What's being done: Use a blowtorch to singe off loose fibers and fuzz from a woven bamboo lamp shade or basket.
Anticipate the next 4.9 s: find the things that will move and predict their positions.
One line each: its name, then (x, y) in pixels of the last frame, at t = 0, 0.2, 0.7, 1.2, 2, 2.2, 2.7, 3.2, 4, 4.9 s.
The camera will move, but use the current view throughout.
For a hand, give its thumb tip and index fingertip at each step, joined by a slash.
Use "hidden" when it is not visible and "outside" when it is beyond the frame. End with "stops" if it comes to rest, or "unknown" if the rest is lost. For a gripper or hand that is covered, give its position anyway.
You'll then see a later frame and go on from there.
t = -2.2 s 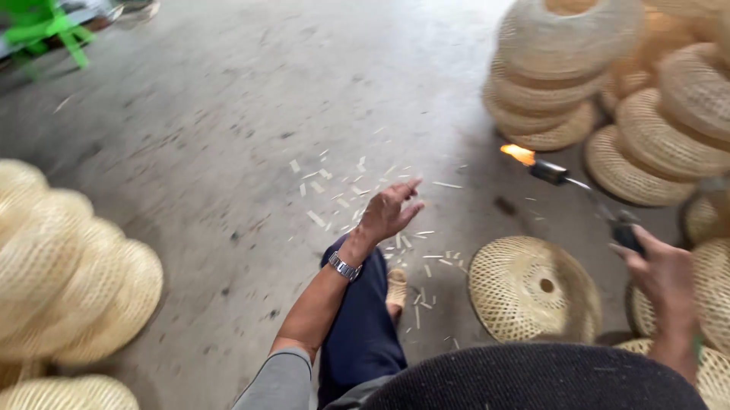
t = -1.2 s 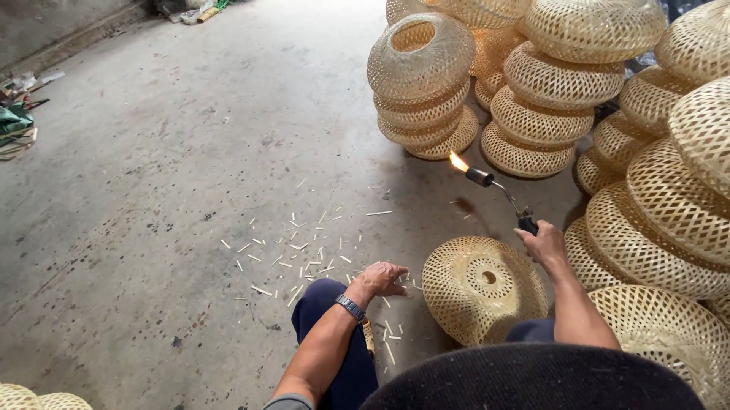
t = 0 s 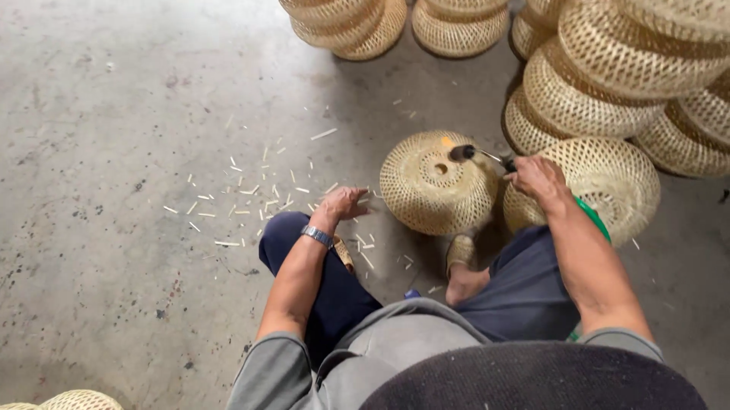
gas blowtorch with green hose: (486, 156) (473, 166) (459, 115) (436, 82) (441, 78) (444, 78) (447, 88) (445, 97) (447, 113) (408, 116)
woven bamboo lamp shade: (439, 182) (439, 182) (439, 182) (414, 183) (401, 156) (380, 156) (370, 198) (377, 206) (375, 196) (282, 111)
left hand: (368, 212)/(366, 190) (377, 216)/(376, 192) (390, 218)/(374, 229) (385, 210)/(369, 233) (386, 176)/(364, 160) (377, 187)/(371, 163) (353, 225)/(313, 220) (357, 233)/(323, 253) (391, 243)/(380, 217) (320, 172)/(308, 154)
right hand: (507, 179)/(519, 175) (504, 183)/(515, 179) (489, 152)/(497, 148) (460, 122)/(468, 111) (463, 120)/(472, 108) (467, 118)/(476, 107) (468, 126)/(480, 120) (467, 132)/(477, 128) (468, 144)/(479, 142) (442, 148)/(450, 137)

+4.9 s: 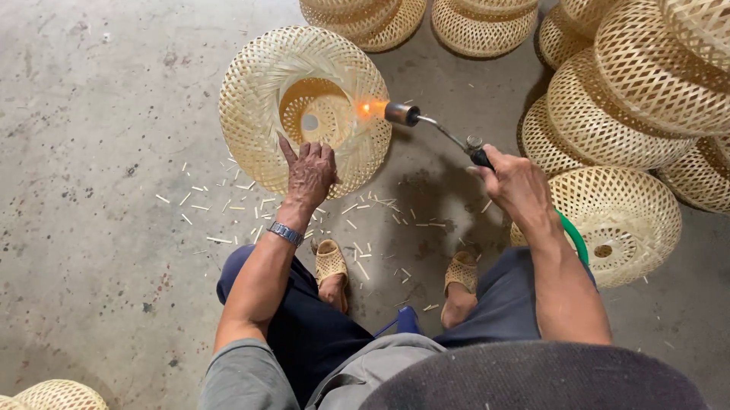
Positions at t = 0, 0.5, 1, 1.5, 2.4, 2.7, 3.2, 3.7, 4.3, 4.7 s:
gas blowtorch with green hose: (441, 130) (446, 126) (456, 112) (446, 122) (444, 83) (422, 63) (432, 44) (434, 66) (466, 100) (351, 99)
woven bamboo lamp shade: (306, 112) (314, 111) (322, 109) (337, 120) (356, 131) (350, 132) (349, 133) (349, 131) (339, 126) (342, 132)
left hand: (335, 176)/(325, 156) (336, 177)/(327, 160) (331, 179)/(330, 164) (335, 177)/(336, 169) (352, 185)/(368, 174) (354, 185)/(367, 174) (355, 185)/(364, 177) (356, 184)/(363, 175) stops
right hand: (475, 169)/(485, 157) (481, 163)/(489, 144) (484, 159)/(494, 140) (485, 161)/(492, 135) (498, 114)/(497, 92) (469, 97)/(470, 71) (474, 76)/(489, 54) (483, 98)/(489, 79) (504, 138)/(513, 122) (404, 126)/(407, 97)

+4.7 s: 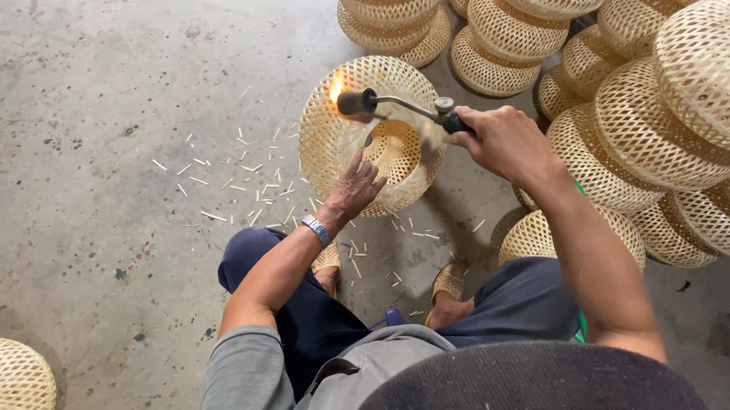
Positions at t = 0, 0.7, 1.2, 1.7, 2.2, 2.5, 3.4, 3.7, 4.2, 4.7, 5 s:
gas blowtorch with green hose: (407, 105) (436, 114) (471, 147) (476, 128) (463, 141) (454, 148) (458, 168) (479, 156) (470, 158) (442, 155) (451, 159)
woven bamboo lamp shade: (372, 136) (365, 132) (346, 129) (337, 120) (319, 121) (349, 173) (363, 184) (361, 185) (354, 189) (362, 180) (360, 170)
left hand: (372, 183)/(380, 176) (368, 181)/(380, 171) (362, 184)/(364, 162) (374, 190)/(355, 164) (370, 161)/(334, 136) (366, 168)/(332, 129) (331, 218)/(340, 201) (349, 222)/(359, 193) (343, 224)/(353, 199) (361, 216)/(361, 214) (366, 219)/(369, 206)
right hand: (453, 141)/(459, 115) (477, 149)/(487, 125) (510, 184)/(512, 166) (505, 178)/(514, 155) (505, 187)/(513, 158) (494, 191)/(498, 166) (486, 203)/(492, 191) (504, 191)/(512, 181) (490, 186)/(504, 181) (461, 181)/(473, 173) (472, 186)/(480, 178)

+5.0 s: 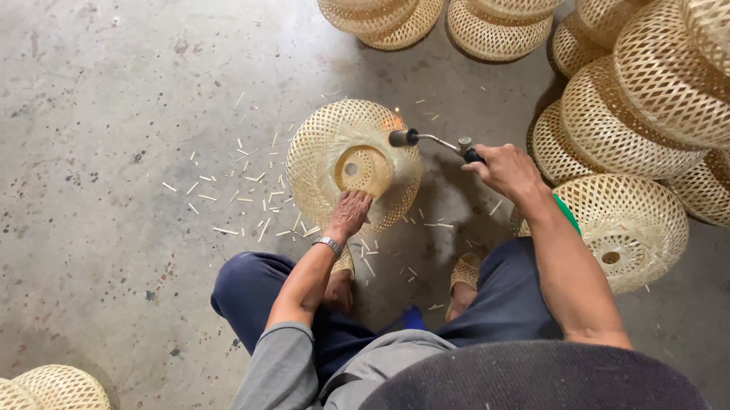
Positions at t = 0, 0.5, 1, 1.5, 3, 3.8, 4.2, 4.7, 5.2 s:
gas blowtorch with green hose: (439, 141) (438, 148) (453, 127) (452, 127) (449, 139) (460, 118) (467, 135) (468, 124) (465, 123)
woven bamboo lamp shade: (354, 166) (334, 190) (329, 144) (315, 125) (357, 158) (349, 158) (347, 158) (340, 147) (337, 146)
left hand: (369, 215)/(369, 201) (366, 219)/(355, 206) (366, 198)/(359, 191) (371, 175)/(353, 167) (343, 146)/(348, 141) (330, 144)/(343, 147) (314, 141)/(328, 139) (304, 138)/(320, 134) (296, 140)/(312, 136)
right hand: (466, 167)/(474, 157) (474, 175)/(473, 156) (492, 161)/(496, 139) (493, 167)/(495, 142) (498, 179)/(501, 148) (496, 153)/(509, 140) (500, 176)/(509, 155) (500, 158)/(511, 145) (496, 159)/(502, 138)

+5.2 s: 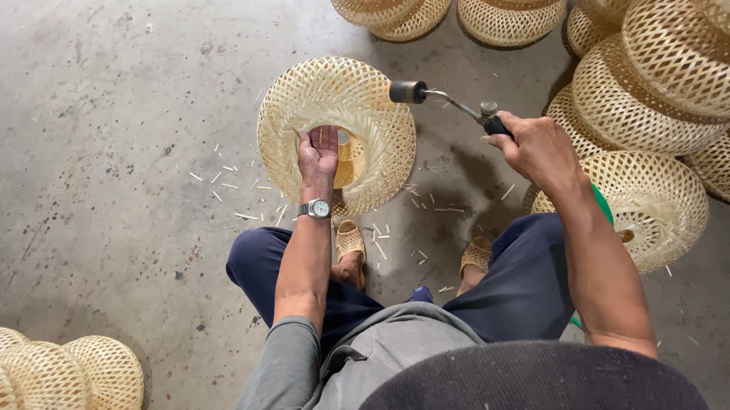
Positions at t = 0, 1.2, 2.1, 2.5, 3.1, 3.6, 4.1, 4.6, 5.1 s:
gas blowtorch with green hose: (455, 104) (443, 169) (481, 148) (495, 125) (446, 132) (402, 133) (402, 131) (388, 103) (410, 88)
woven bamboo lamp shade: (336, 136) (318, 130) (336, 174) (347, 176) (347, 173) (361, 173) (349, 156) (342, 117) (356, 102)
left hand: (295, 130)/(311, 126) (273, 125)/(292, 115) (387, 221)/(373, 196) (369, 215)/(348, 179) (383, 202)/(376, 169) (412, 187)/(399, 158) (412, 185)/(401, 161) (401, 177)/(398, 169) (404, 167)/(403, 159)
right hand: (487, 140)/(494, 118) (491, 204)/(487, 182) (518, 187)/(528, 164) (532, 168)/(542, 143) (482, 164)/(488, 141) (456, 157)/(442, 133) (447, 146)/(435, 124) (406, 113)/(406, 92) (432, 105)/(433, 100)

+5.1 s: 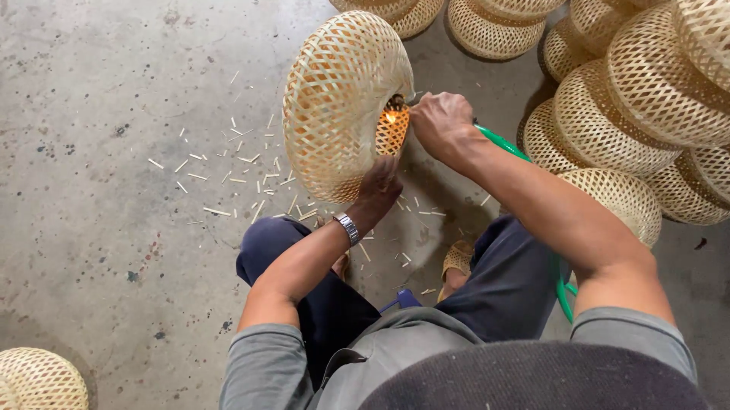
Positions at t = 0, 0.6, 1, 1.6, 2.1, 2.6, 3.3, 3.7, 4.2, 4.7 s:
gas blowtorch with green hose: (408, 101) (423, 103) (413, 144) (418, 109) (420, 111) (402, 140) (395, 136) (416, 103) (411, 157) (391, 111)
woven bamboo lamp shade: (348, 108) (372, 102) (372, 105) (377, 107) (377, 107) (395, 110) (380, 119) (364, 120) (368, 107) (368, 142)
left hand: (390, 178)/(390, 170) (390, 176)/(388, 169) (390, 176)/(388, 168) (384, 177)/(386, 168) (384, 176)/(385, 168) (386, 176)/(387, 168) (394, 185)/(394, 162) (395, 177)/(404, 157) (395, 178)/(402, 159) (410, 197)/(409, 154)
right hand: (430, 121)/(430, 117) (446, 124)/(453, 117) (448, 147)/(446, 149) (445, 136)/(454, 123) (463, 127)/(458, 116) (427, 161)/(438, 148) (425, 156)/(431, 139) (457, 130)/(453, 108) (431, 168)/(441, 160) (418, 143)/(424, 118)

